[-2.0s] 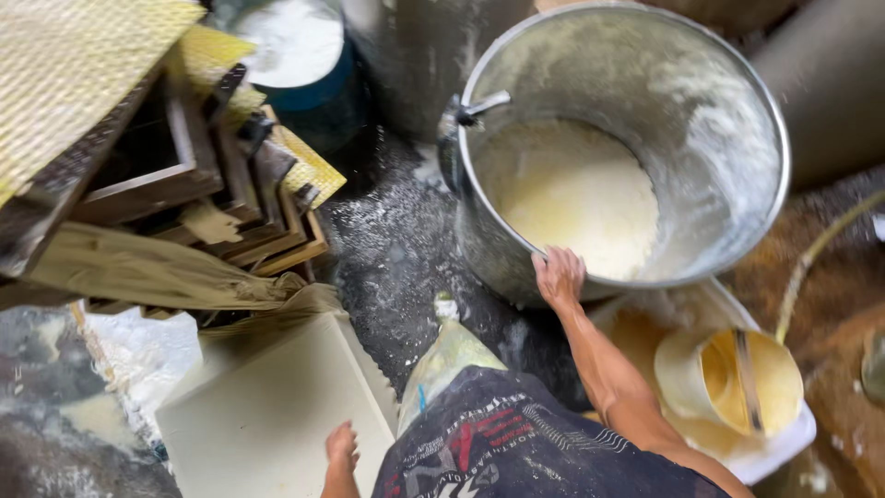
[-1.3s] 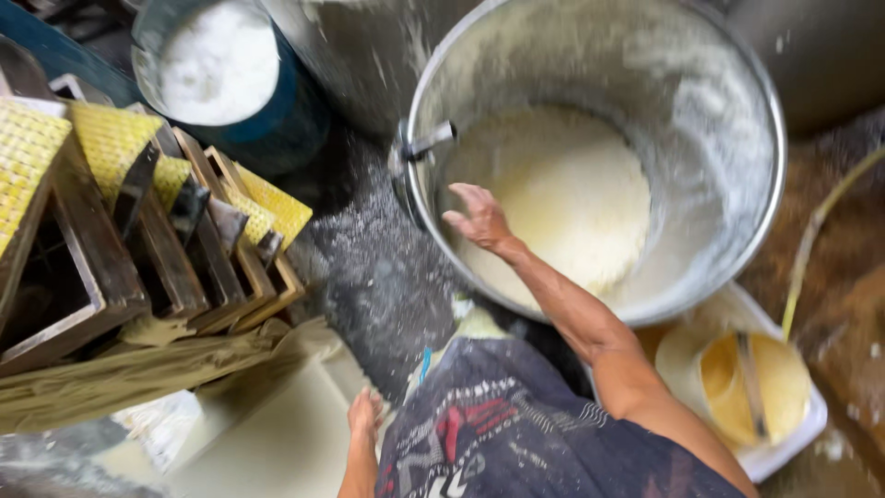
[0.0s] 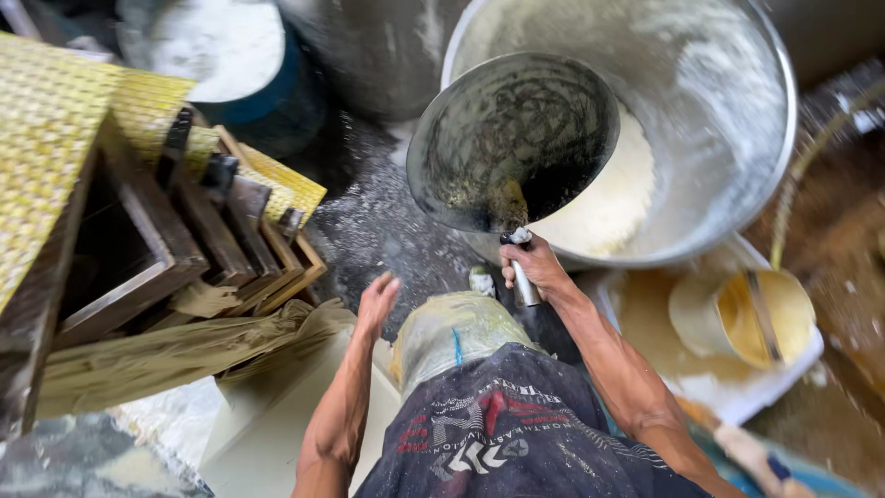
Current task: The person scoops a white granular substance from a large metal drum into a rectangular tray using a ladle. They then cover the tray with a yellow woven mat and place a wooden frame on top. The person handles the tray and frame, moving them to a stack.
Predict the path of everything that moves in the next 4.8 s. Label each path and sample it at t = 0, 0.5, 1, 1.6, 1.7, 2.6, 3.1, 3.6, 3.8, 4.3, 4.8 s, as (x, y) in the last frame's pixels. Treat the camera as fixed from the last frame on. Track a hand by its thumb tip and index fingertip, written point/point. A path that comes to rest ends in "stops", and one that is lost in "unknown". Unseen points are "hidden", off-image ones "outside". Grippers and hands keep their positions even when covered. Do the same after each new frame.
large metal wok-shaped ladle: (513, 145) (732, 303) outside outside outside outside outside (784, 439) (678, 332) (430, 152) (347, 49)
orange hose with cloth-wrapped end: (747, 454) (747, 454) (704, 435) (870, 484) (833, 479) stops
left hand: (402, 278)/(394, 270) (548, 335)/(555, 306) (699, 460)/(740, 429) outside outside/(866, 489) outside (643, 352)/(646, 347) (599, 343)/(603, 338) (554, 328)/(563, 309) (315, 159)/(368, 152) (331, 116)/(325, 100)
right hand: (501, 251)/(507, 248) (629, 357)/(632, 353) outside outside outside outside outside outside (658, 430)/(637, 438) (477, 226)/(490, 234) (416, 53)/(423, 66)

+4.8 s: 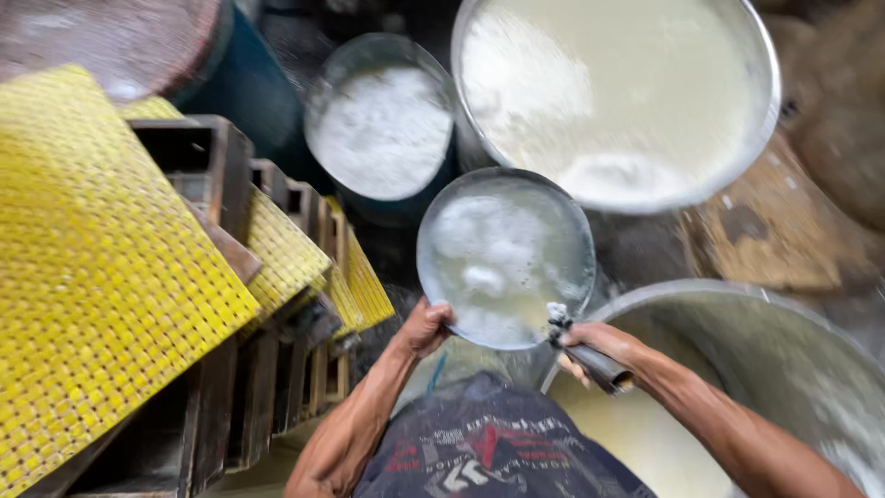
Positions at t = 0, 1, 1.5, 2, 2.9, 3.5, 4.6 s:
large metal wok-shaped ladle: (506, 259) (500, 102) (439, 169) (530, 373) outside outside outside
left hand: (452, 313)/(457, 287) (473, 179)/(468, 150) (419, 239)/(418, 225) (458, 390)/(463, 375) outside outside outside
right hand: (567, 333)/(566, 350) (550, 132)/(560, 132) (550, 199)/(557, 195) (547, 495)/(540, 479) outside outside outside

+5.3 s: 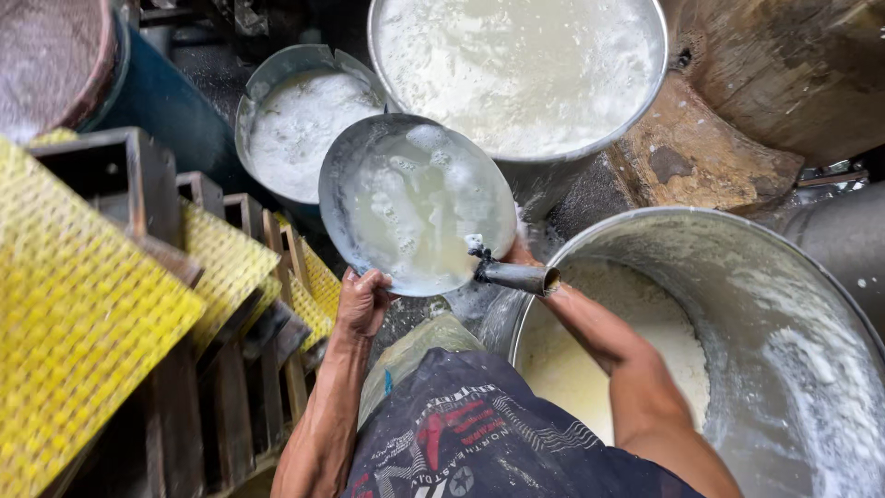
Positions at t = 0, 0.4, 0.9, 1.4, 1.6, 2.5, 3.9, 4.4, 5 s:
large metal wok-shaped ladle: (418, 206) (444, 138) (447, 46) (382, 68) (400, 204) outside outside outside (426, 224)
left hand: (383, 280)/(380, 268) (420, 208)/(417, 191) (436, 114)/(427, 85) (384, 147)/(375, 134) (382, 264)/(372, 237) outside outside outside/(529, 479) (393, 298)/(395, 278)
right hand: (476, 226)/(489, 198) (548, 130)/(555, 122) (522, 96)/(520, 93) (500, 136)/(490, 115) (490, 244)/(455, 261) outside outside outside (510, 290)/(504, 288)

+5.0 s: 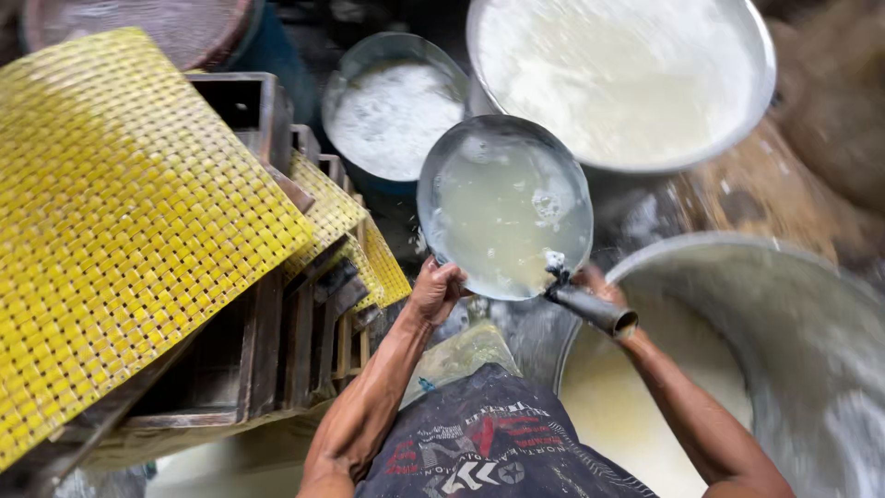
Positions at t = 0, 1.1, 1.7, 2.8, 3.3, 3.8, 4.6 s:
large metal wok-shaped ladle: (505, 209) (527, 33) (484, 203) outside outside outside outside
left hand: (460, 274)/(465, 256) (515, 99)/(484, 53) (458, 256)/(449, 212) outside outside outside outside/(547, 477)
right hand: (574, 290)/(566, 288) (564, 117)/(567, 106) (552, 269)/(519, 289) outside outside outside outside

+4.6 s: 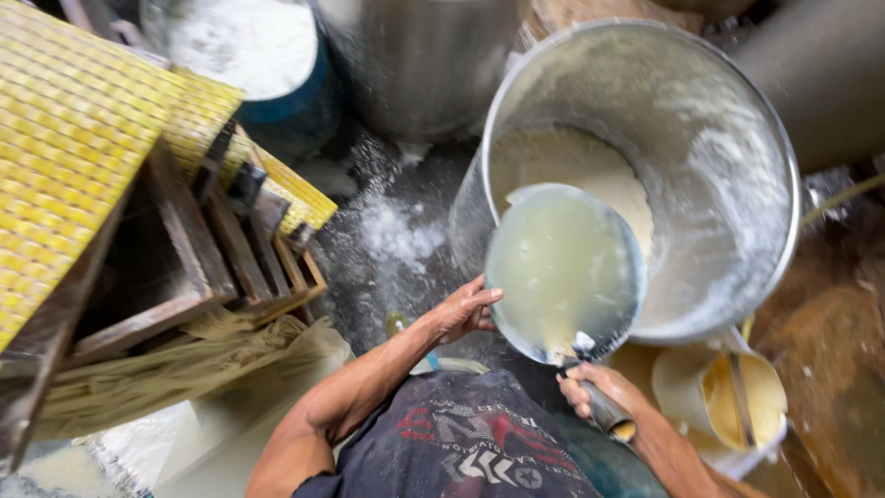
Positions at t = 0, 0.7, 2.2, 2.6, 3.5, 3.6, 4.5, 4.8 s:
large metal wok-shaped ladle: (564, 277) (371, 47) (294, 5) (375, 133) outside outside outside outside
left hand: (499, 292)/(507, 276) (362, 125)/(348, 103) (313, 79)/(264, 47) (353, 203)/(334, 162) (626, 398)/(630, 376) (636, 429)/(638, 420) (640, 458)/(637, 443) (636, 436)/(624, 409)
right hand: (572, 372)/(566, 385) (459, 79)/(453, 64) (380, 37)/(382, 67) (430, 206)/(427, 212) outside outside outside outside

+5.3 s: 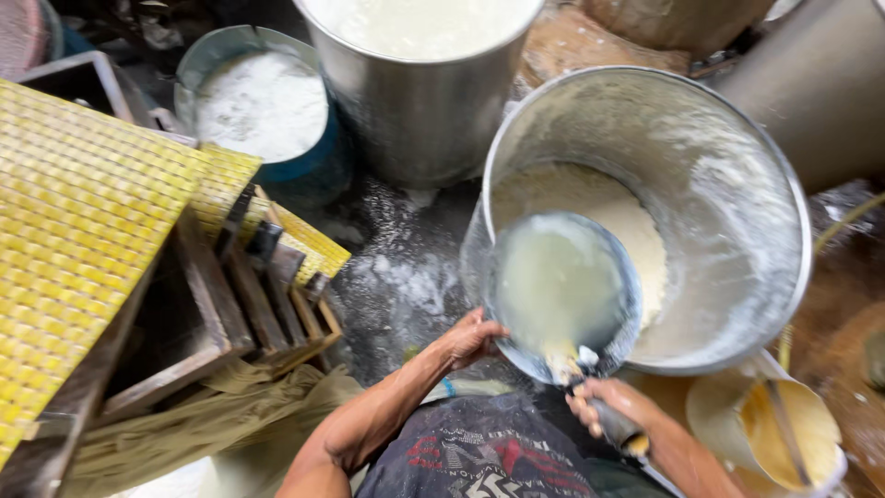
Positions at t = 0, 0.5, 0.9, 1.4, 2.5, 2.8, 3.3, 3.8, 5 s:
large metal wok-shaped ladle: (563, 299) (394, 125) (362, 42) outside (330, 19) (441, 111) (708, 352) outside outside
left hand: (505, 327)/(510, 301) (377, 192)/(375, 179) (359, 107)/(351, 98) (384, 30)/(372, 10) (327, 84)/(317, 65) (395, 149)/(401, 131) (614, 309)/(629, 302) (731, 491)/(722, 467) outside/(692, 473)
right hand: (578, 387)/(573, 403) (476, 180)/(465, 186) (445, 27)/(440, 34) (461, 7)/(453, 17) (437, 74)/(416, 104) (471, 181)/(470, 185) (605, 412)/(591, 415) outside outside

